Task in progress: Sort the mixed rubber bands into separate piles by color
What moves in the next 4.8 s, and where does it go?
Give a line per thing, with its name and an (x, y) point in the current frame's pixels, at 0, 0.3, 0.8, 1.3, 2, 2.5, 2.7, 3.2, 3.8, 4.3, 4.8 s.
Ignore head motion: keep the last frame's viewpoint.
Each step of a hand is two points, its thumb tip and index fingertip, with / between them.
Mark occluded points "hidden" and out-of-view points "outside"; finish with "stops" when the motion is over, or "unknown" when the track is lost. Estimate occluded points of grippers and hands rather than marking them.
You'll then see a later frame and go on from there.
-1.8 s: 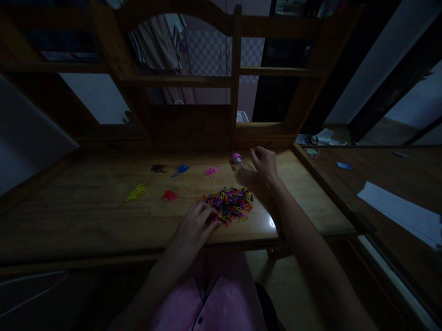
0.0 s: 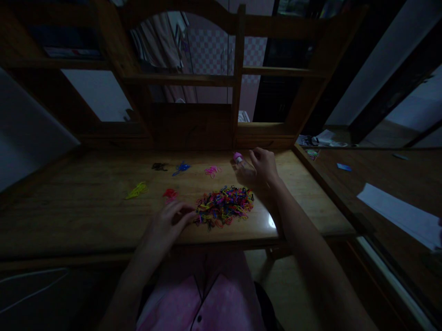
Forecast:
magenta rubber band: hidden (201, 218) (190, 204) hidden hidden hidden hidden hidden hidden hidden hidden
left hand: (196, 212)/(195, 213) (202, 219)/(201, 218) (189, 205)/(189, 205) (196, 208)/(194, 206) (168, 206)/(172, 202) (175, 220)/(180, 219) (177, 222)/(183, 223) stops
right hand: (251, 151)/(251, 158) (251, 152)/(252, 159) (251, 152)/(251, 159) (251, 152)/(252, 159) (254, 145)/(255, 154) (232, 194)/(230, 195) (230, 195)/(229, 195) (229, 194)/(230, 193) (232, 192)/(232, 189) (233, 191)/(232, 186) (235, 199)/(226, 186)

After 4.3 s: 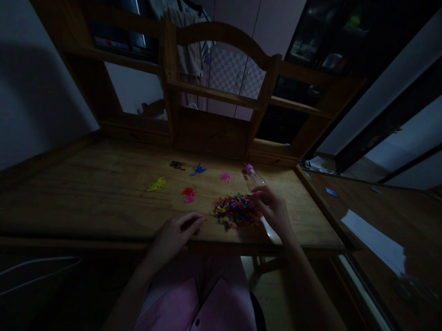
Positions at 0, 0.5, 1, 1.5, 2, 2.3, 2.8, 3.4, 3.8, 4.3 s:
right hand: (256, 198)/(253, 194) (255, 205)/(248, 193) (240, 186)/(236, 185) (256, 182)/(247, 174) (256, 212)/(247, 205) (250, 209)/(245, 208) (240, 194)/(236, 194) (233, 199)/(228, 196) (235, 196)/(231, 194) (236, 196)/(233, 190)

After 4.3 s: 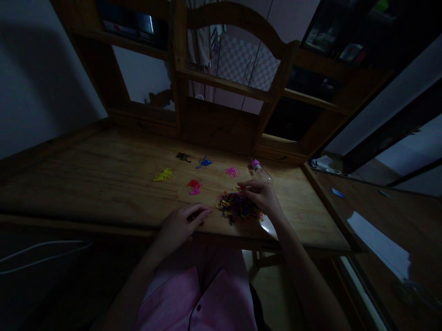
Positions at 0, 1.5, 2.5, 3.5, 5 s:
right hand: (242, 191)/(239, 185) (243, 191)/(241, 188) (252, 183)/(249, 180) (244, 185)/(242, 186) (250, 199)/(248, 198)

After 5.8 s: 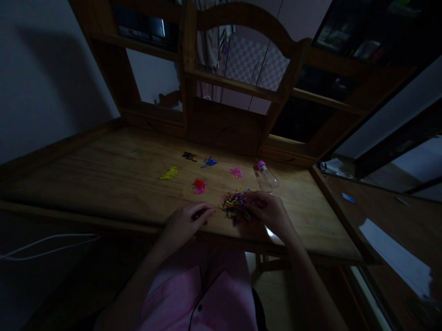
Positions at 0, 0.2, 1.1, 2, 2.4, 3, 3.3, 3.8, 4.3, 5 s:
bunch of pink rubber bands: hidden hidden hidden hidden hidden hidden (269, 219) (279, 220) (272, 208) (246, 176)
right hand: (249, 204)/(245, 197) (246, 207)/(242, 202) (245, 203)/(245, 203) (258, 219)/(255, 220) (273, 212)/(271, 211) (268, 218)/(267, 218) (269, 219)/(270, 221) (280, 223)/(279, 222) (277, 213)/(273, 213) (251, 178)/(247, 178)

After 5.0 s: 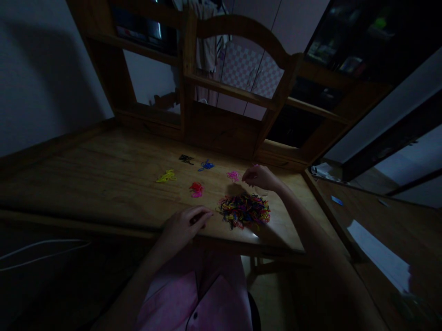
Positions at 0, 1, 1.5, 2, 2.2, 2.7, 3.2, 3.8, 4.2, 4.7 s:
yellow rubber band: hidden hidden (233, 186) (172, 168) hidden hidden hidden hidden hidden hidden
right hand: (248, 181)/(243, 182) (248, 183)/(244, 182) (238, 192)/(235, 189) (179, 171)/(172, 168) (197, 165)/(193, 163) (228, 205)/(227, 205) (236, 200)/(237, 199) (237, 207)/(234, 203) (240, 205)/(238, 201) (244, 201)/(240, 199)

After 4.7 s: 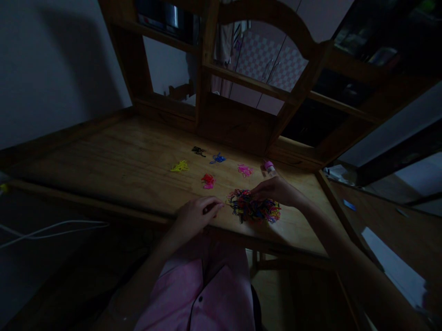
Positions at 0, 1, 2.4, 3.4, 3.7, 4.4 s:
bunch of yellow rubber bands: hidden hidden hidden (204, 191) (182, 164) hidden
left hand: (222, 205)/(223, 207) (223, 206)/(223, 208) (245, 203)/(239, 202) (200, 187)/(207, 177) (175, 155)/(186, 152) (274, 214)/(283, 211)
right hand: (256, 196)/(252, 195) (240, 215)/(240, 214) (263, 207)/(263, 203) (290, 175)/(287, 176) (294, 166)/(290, 167) (300, 167)/(295, 168)

